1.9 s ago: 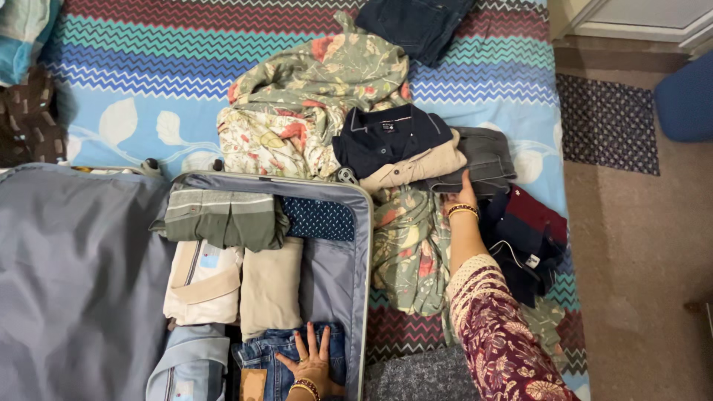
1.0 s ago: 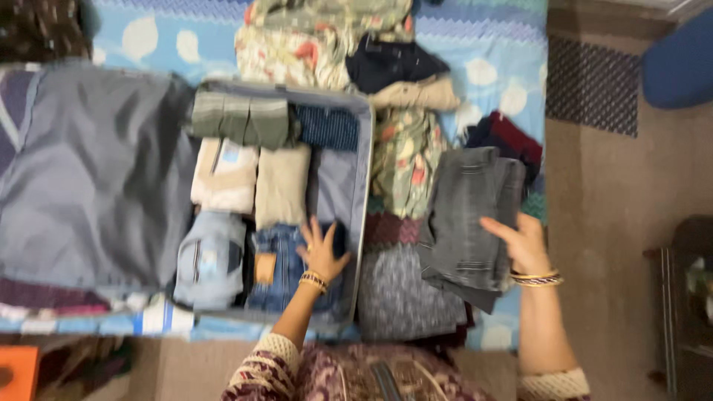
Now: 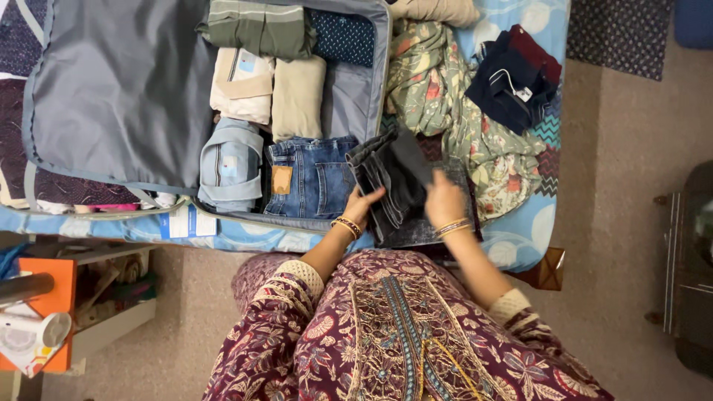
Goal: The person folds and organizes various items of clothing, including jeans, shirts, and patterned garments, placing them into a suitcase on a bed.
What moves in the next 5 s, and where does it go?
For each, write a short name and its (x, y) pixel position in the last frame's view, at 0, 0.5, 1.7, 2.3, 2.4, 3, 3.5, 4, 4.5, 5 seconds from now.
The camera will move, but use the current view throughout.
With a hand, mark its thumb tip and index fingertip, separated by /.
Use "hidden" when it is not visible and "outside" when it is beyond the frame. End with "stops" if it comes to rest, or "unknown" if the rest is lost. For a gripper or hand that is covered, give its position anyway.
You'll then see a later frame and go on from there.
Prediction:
dark grey jeans: (392, 184) (421, 192) (409, 197) (409, 194) (408, 193) (423, 194) (403, 194) (406, 200) (386, 188) (382, 191)
left hand: (374, 184)/(372, 175) (350, 194)/(350, 186) (357, 198)/(350, 191) (358, 198)/(351, 196) (357, 199)/(350, 196) (354, 201)/(347, 198) (350, 201)/(344, 200) (353, 204)/(351, 201) (370, 184)/(378, 183) (373, 198)/(356, 192)
right hand: (427, 188)/(435, 178) (493, 188)/(490, 180) (472, 192)/(467, 192) (406, 209)/(415, 180) (421, 201)/(418, 177) (518, 189)/(528, 158) (420, 199)/(432, 177) (457, 203)/(465, 197) (376, 212)/(396, 194) (380, 235)/(376, 217)

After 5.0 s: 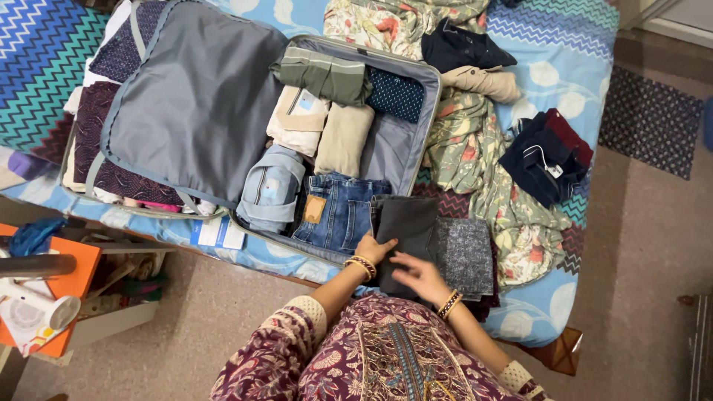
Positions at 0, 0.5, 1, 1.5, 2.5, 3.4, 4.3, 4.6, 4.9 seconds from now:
dark grey jeans: (405, 236) (380, 215) (359, 142) (361, 129) (363, 119) (362, 122) (364, 131) stops
left hand: (396, 241)/(380, 232) (359, 203)/(361, 200) (346, 149)/(324, 135) (342, 139)/(336, 112) (353, 135)/(368, 111) (348, 176)/(361, 126) (330, 245)/(333, 231) (323, 260)/(324, 249) (327, 260)/(329, 248)
right hand: (397, 278)/(395, 261) (409, 224)/(415, 203) (377, 161)/(401, 151) (376, 158)/(406, 151) (373, 155)/(377, 130) (358, 162)/(374, 145) (444, 251)/(444, 250) (445, 241)/(453, 231) (450, 233)/(454, 228)

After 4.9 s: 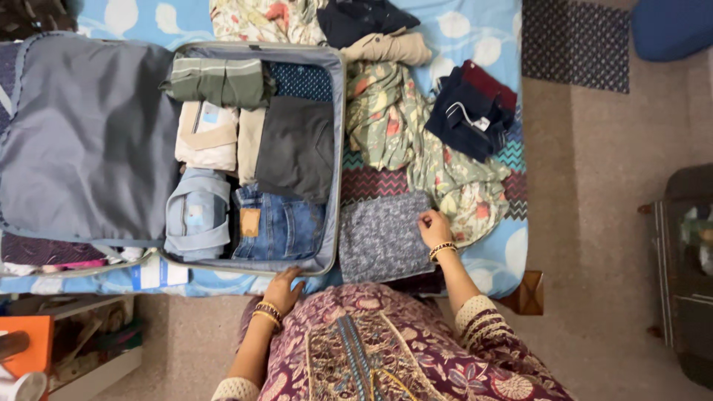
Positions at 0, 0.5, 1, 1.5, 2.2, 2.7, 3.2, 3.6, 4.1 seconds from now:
navy and maroon polo shirt: (471, 110) (471, 110) (478, 109) (489, 116) (459, 192) (412, 229) (385, 245) stops
blue and cream leaf-print shirt: hidden hidden hidden (465, 69) (389, 243) hidden hidden hidden hidden
left hand: (304, 282)/(302, 269) (307, 295)/(300, 269) (315, 265)/(314, 259) (311, 278)/(310, 272) (320, 270)/(318, 258) (344, 257)/(359, 255) (306, 262)/(311, 256) (309, 258)/(308, 252) (309, 255)/(304, 249)
right hand: (417, 219)/(419, 213) (450, 128)/(474, 119) (433, 102)/(461, 72) (465, 94)/(482, 76) (479, 201)/(489, 182) (401, 269)/(395, 267) (381, 193)/(379, 188) (384, 49)/(384, 62) (370, 36)/(368, 65)

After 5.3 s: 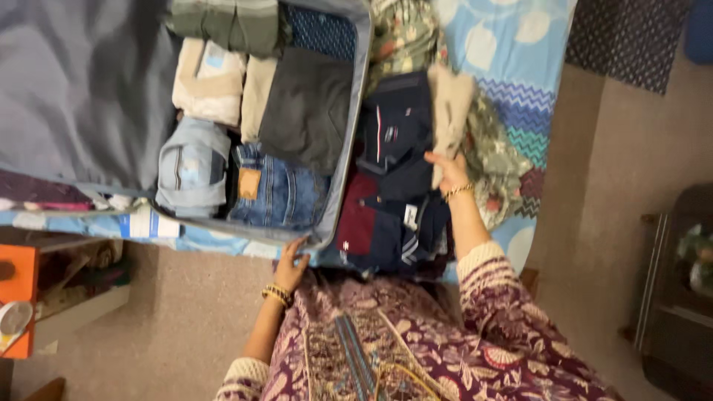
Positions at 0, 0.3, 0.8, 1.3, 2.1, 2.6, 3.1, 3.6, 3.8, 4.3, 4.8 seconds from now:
navy and maroon polo shirt: (390, 228) (390, 228) (390, 228) (405, 214) (410, 214) (445, 220) (552, 206) (515, 222) stops
blue and cream leaf-print shirt: hidden hidden hidden hidden (360, 280) (360, 280) (423, 250) (452, 296) (461, 335) (474, 317) (432, 291)
navy polo and beige shirt bundle: (414, 125) (418, 119) (435, 117) stops
left hand: (309, 254)/(306, 236) (310, 267)/(308, 248) (295, 269)/(297, 256) (298, 270)/(301, 259) (278, 279)/(281, 268) (345, 245)/(350, 235) (378, 237)/(363, 211) (390, 262)/(394, 250) (398, 274)/(407, 261) (358, 227)/(393, 223) (373, 223)/(376, 220)
right hand: (428, 156)/(436, 140) (424, 161)/(442, 146) (419, 238)/(430, 225) (428, 221)/(434, 213) (377, 215)/(381, 198) (475, 214)/(464, 202) (583, 214)/(577, 204) (417, 259)/(431, 209) (420, 259)/(418, 240) (459, 208)/(445, 201) (416, 225)/(447, 205)

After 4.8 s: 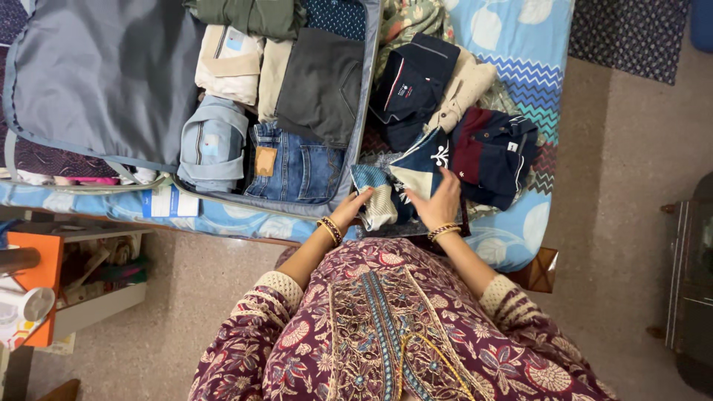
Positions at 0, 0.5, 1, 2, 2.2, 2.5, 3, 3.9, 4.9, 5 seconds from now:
blue and cream leaf-print shirt: (403, 182) (397, 163) (391, 184) (395, 198) (397, 198) (384, 198) (374, 197) (332, 178) (335, 39) (334, 25)
left hand: (370, 192)/(373, 194) (338, 189)/(338, 177) (347, 226)/(331, 209) (337, 208)/(338, 200) (340, 204)/(341, 193) (344, 203)/(343, 187) (341, 205)/(339, 194) (342, 182)/(345, 177) (313, 69)/(297, 57) (312, 57)/(295, 44)
right hand: (410, 191)/(438, 171) (470, 162)/(468, 161) (458, 192)/(472, 192) (454, 193)/(457, 186) (461, 190)/(465, 179) (439, 191)/(449, 167) (416, 193)/(435, 182) (346, 218)/(343, 193) (362, 56)/(374, 38) (360, 39)/(373, 25)

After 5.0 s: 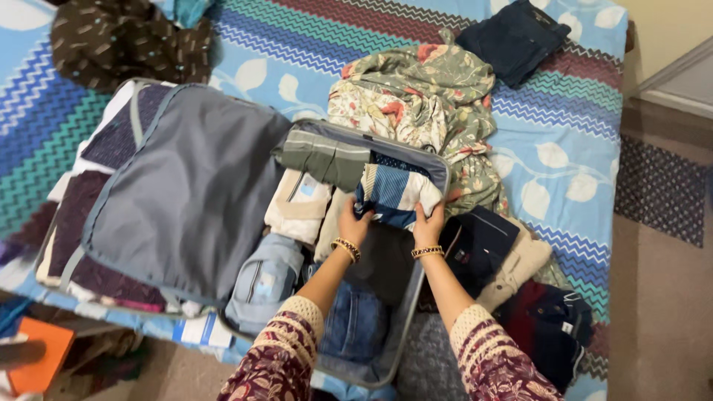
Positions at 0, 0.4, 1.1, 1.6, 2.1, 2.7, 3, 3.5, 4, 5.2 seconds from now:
blue and cream leaf-print shirt: (398, 194) (388, 172) (388, 187) (392, 184) (395, 185) (387, 187) stops
grey speckled folded garment: (429, 356) (429, 356) (429, 356) (429, 356) (429, 356) (429, 356) (429, 356) (429, 356) (429, 356) outside
left hand: (372, 211)/(358, 198) (367, 188)/(377, 148) (390, 206)/(383, 172) (388, 201)/(386, 170) (388, 201)/(386, 174) (346, 354)/(339, 327) (341, 379)/(339, 360) (339, 383)/(337, 358) (340, 391)/(340, 363) (344, 394)/(342, 366)
right hand: (418, 203)/(430, 193) (407, 185)/(414, 175) (413, 196)/(413, 180) (391, 197)/(410, 182) (388, 201)/(410, 187) (438, 376)/(435, 367) outside/(438, 385) outside/(436, 375) (460, 362)/(462, 345) outside/(462, 384)

